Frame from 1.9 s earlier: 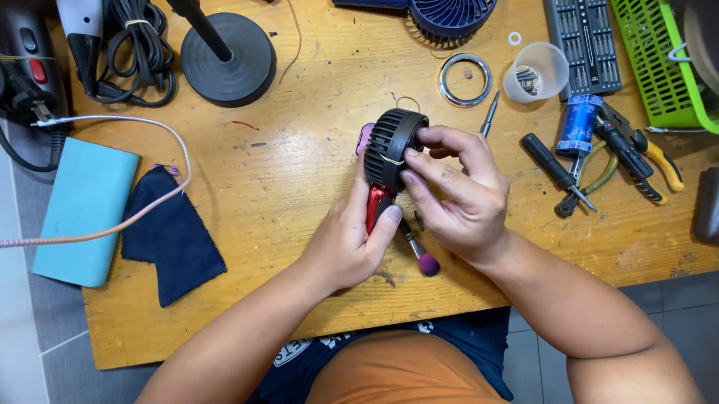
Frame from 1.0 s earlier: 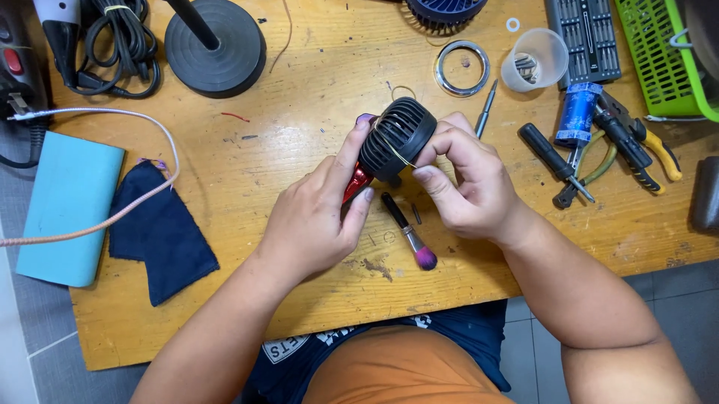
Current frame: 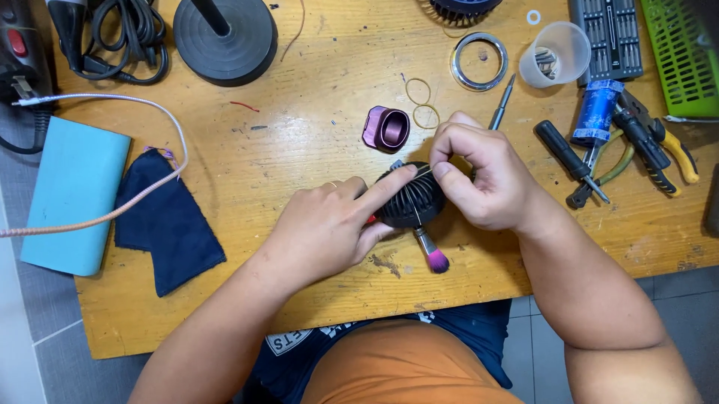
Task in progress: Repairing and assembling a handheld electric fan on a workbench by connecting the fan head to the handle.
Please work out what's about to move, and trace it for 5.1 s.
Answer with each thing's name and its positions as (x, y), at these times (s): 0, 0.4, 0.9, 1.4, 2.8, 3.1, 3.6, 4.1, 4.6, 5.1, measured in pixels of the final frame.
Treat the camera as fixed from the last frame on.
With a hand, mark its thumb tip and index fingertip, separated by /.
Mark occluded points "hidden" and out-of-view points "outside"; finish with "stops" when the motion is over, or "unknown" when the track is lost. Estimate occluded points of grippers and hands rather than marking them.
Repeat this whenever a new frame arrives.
black and red handheld fan: (402, 199) (384, 189) (385, 158) (391, 245) (303, 103) (308, 107) (309, 108) (318, 110) stops
yellow rubber band: (420, 175) (389, 187) (395, 157) (470, 173) (433, 102) stops
pink-bristled makeup brush: (425, 240) (425, 240) (425, 240) (425, 240) (425, 240) (425, 240) (425, 240) (425, 240) (429, 213) (465, 116)
black handle cover with blue logo: hidden (343, 236) (336, 251) (328, 264) (347, 146) (350, 156) (351, 158) (355, 162) (352, 158) (361, 156)
left hand: (392, 227)/(411, 169) (364, 209)/(391, 153) (384, 186)/(382, 119) (373, 247)/(414, 219) (335, 157)/(328, 120) (338, 168)/(331, 129) (337, 169)/(334, 134) (341, 172)/(341, 135) (340, 168)/(337, 129) (347, 170)/(344, 135)
right hand: (439, 163)/(443, 173) (441, 175)/(441, 189) (428, 164)/(421, 172) (472, 163)/(460, 163) (439, 200)/(442, 192) (431, 210)/(423, 202) (483, 115)/(490, 104) (500, 129)/(495, 114) (426, 226)/(417, 202) (491, 86)/(489, 88)

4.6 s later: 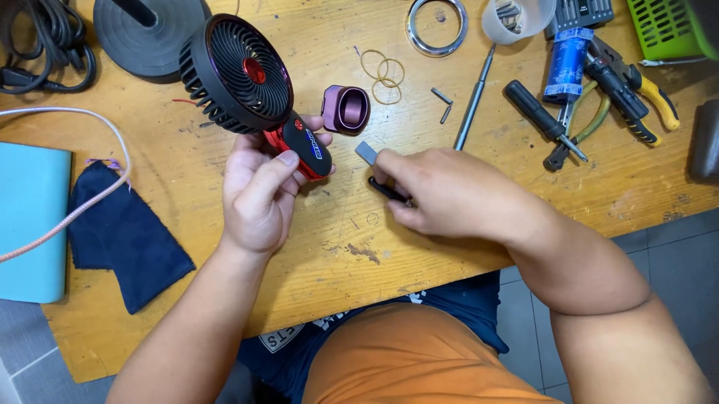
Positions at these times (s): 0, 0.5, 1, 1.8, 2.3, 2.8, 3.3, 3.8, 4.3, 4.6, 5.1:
black and red handheld fan: (254, 94) (254, 98) (253, 94) (266, 131) (264, 132) (266, 130) (273, 121) (268, 120) (270, 118) (272, 118) (283, 112)
flat-tip metal screwdriver bit: (446, 113) hidden hidden (386, 157) (370, 165) (364, 164) (364, 167) (378, 166) (371, 170) (365, 166) (361, 165)
pink-bristled makeup brush: (393, 194) (417, 83) (407, 81) stops
black handle cover with blue logo: (308, 145) (315, 141) (312, 135) (337, 142) (336, 143) (337, 142) (344, 148) (342, 147) (341, 147) (340, 146) (342, 140)
left hand: (294, 158)/(288, 115) (301, 158)/(294, 120) (298, 153)/(291, 98) (336, 170)/(320, 119) (337, 168)/(317, 118) (342, 168)/(317, 118) (345, 167)/(340, 145) (338, 170)/(323, 124) (337, 168)/(324, 127) (341, 165)/(332, 143) (338, 152)/(322, 126)
right hand: (399, 206)/(387, 182) (448, 46)/(446, 49) (442, 113)/(436, 112) (386, 168)/(392, 152) (373, 172)/(378, 163) (372, 171)/(373, 166) (371, 172)/(373, 169) (386, 170)/(388, 159) (378, 171)/(381, 168) (371, 171)/(372, 169) (368, 163)/(368, 161)

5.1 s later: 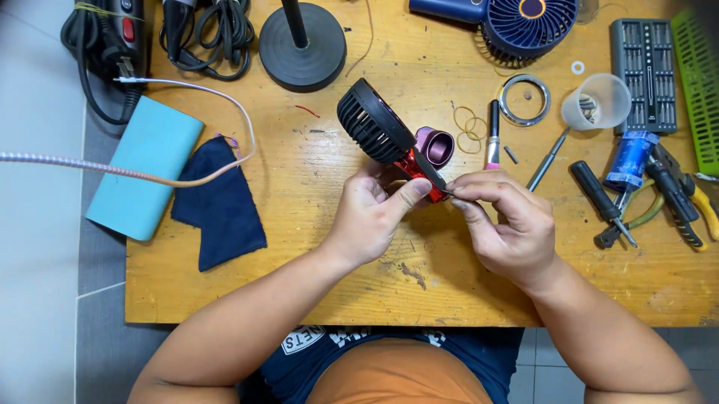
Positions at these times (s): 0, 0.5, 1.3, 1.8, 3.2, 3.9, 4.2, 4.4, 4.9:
black and red handheld fan: (390, 137) (391, 134) (396, 134) (371, 147) (379, 140) (382, 141) (386, 138) (394, 132) (385, 141)
flat-tip metal screwdriver bit: (448, 194) (446, 197) (449, 203) (451, 206) (439, 205) (438, 208) (438, 211) (446, 206) (463, 209)
black handle cover with blue logo: (430, 172) (427, 170) (416, 179) (405, 185) (402, 183) (403, 184) (403, 182) (409, 181) (420, 180)
left hand: (426, 180)/(416, 156) (427, 180)/(417, 154) (412, 184)/(421, 172) (403, 202)/(418, 157) (399, 174)/(424, 157) (396, 174)/(424, 159) (392, 174)/(423, 153) (394, 190)/(426, 153) (414, 204)/(423, 151)
right hand: (455, 194)/(456, 192) (449, 199)/(451, 197) (482, 174)/(483, 164) (450, 212)/(459, 206) (441, 209)/(442, 211) (442, 212)/(446, 211) (443, 213)/(446, 213) (451, 211)/(461, 207) (464, 212)/(476, 213)

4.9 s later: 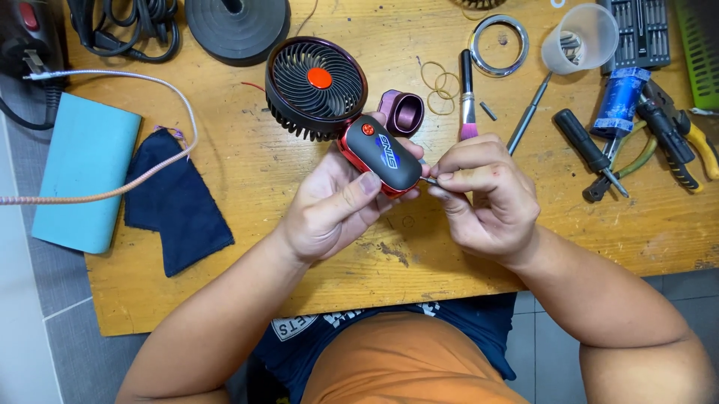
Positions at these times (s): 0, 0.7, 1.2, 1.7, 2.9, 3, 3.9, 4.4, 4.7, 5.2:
black and red handheld fan: (338, 112) (337, 116) (338, 118) (340, 124) (353, 121) (351, 129) (344, 140) (330, 128) (325, 122) (331, 114)
flat-tip metal screwdriver bit: (431, 181) (432, 181) (435, 187) (433, 191) (425, 163) (426, 166) (414, 173) (406, 176) (408, 171) (416, 168)
black handle cover with blue logo: (383, 153) (387, 152) (391, 153) (394, 154) (406, 148) (407, 151) (399, 156) (383, 150) (379, 145) (378, 145)
left hand: (377, 181)/(384, 118) (385, 182)/(396, 134) (390, 187)/(398, 138) (398, 186)/(407, 147) (404, 173)/(376, 132) (404, 174)/(377, 134) (400, 176)/(386, 140) (378, 158)/(372, 128) (370, 149)/(375, 123) (357, 149)/(369, 109)
right hand: (433, 184)/(446, 185) (434, 186)/(446, 189) (437, 192)/(452, 190) (431, 200)/(446, 192) (421, 167)/(427, 166) (418, 172)/(429, 170) (412, 181)/(420, 180) (407, 179)/(410, 180) (411, 172)/(414, 173) (421, 167)/(429, 168)

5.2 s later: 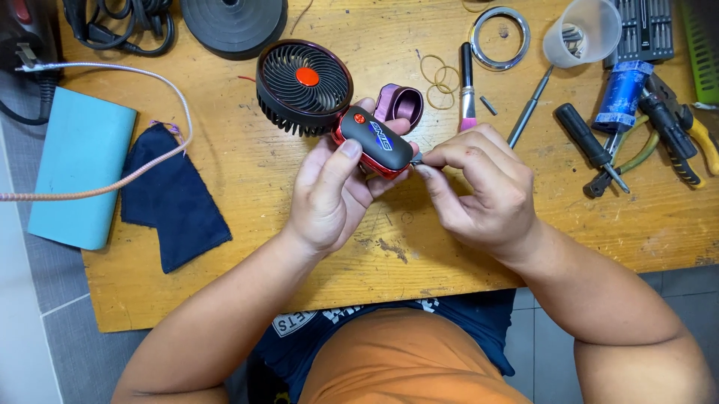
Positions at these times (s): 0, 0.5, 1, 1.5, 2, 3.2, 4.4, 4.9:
black and red handheld fan: (328, 108) (342, 104) (379, 125) (381, 124) (383, 126) (351, 100) (323, 103) (362, 108)
flat-tip metal screwdriver bit: (415, 163) (412, 165) (399, 180) (397, 177) (399, 177) (414, 179) (436, 177) (423, 161)
black handle cover with blue logo: (376, 139) (373, 150) (362, 179) (367, 181) (371, 183) (378, 157) (384, 142) (408, 159)
left hand: (355, 144)/(367, 103) (351, 142)/(381, 98) (343, 151)/(414, 149) (349, 154)/(415, 147) (352, 158)/(408, 148) (358, 154)/(388, 117) (377, 160)/(356, 121) (398, 172)/(378, 128)
right hand: (420, 161)/(428, 162) (416, 166)/(424, 167) (406, 183)/(412, 178) (407, 178)/(409, 176) (409, 181)/(416, 177) (422, 170)/(417, 178) (418, 192)/(417, 173) (431, 171)/(434, 162)

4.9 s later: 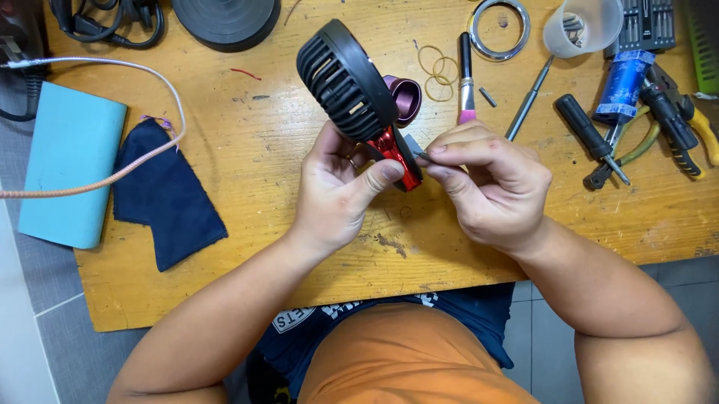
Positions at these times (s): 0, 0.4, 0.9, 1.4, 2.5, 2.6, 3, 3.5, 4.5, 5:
black and red handheld fan: (359, 102) (363, 105) (334, 105) (327, 110) (326, 102) (322, 96) (335, 101) (355, 109) (370, 106) (356, 105)
flat-tip metal screwdriver bit: (422, 156) (412, 157) hidden hidden (407, 164) (422, 145) (439, 111) hidden hidden hidden
black handle cover with blue logo: (407, 154) (405, 153) (388, 142) (381, 142) (378, 139) (372, 135) (385, 143) (403, 151) (431, 151) (475, 72)
left hand: (397, 167)/(375, 122) (402, 168)/(379, 127) (382, 149)/(360, 115) (380, 145)/(372, 129) (374, 142)/(360, 117) (364, 136)/(356, 107) (377, 148)/(373, 112) (404, 164)/(404, 140) (404, 166)/(397, 126) (370, 165)/(384, 139)
right hand: (430, 166)/(434, 157) (425, 168)/(420, 164) (414, 173)/(409, 167) (416, 176)/(404, 169) (409, 170)/(416, 164) (430, 151)/(436, 149) (444, 120)/(445, 106) (407, 186)/(403, 134) (409, 193)/(414, 146) (470, 98)/(499, 60)

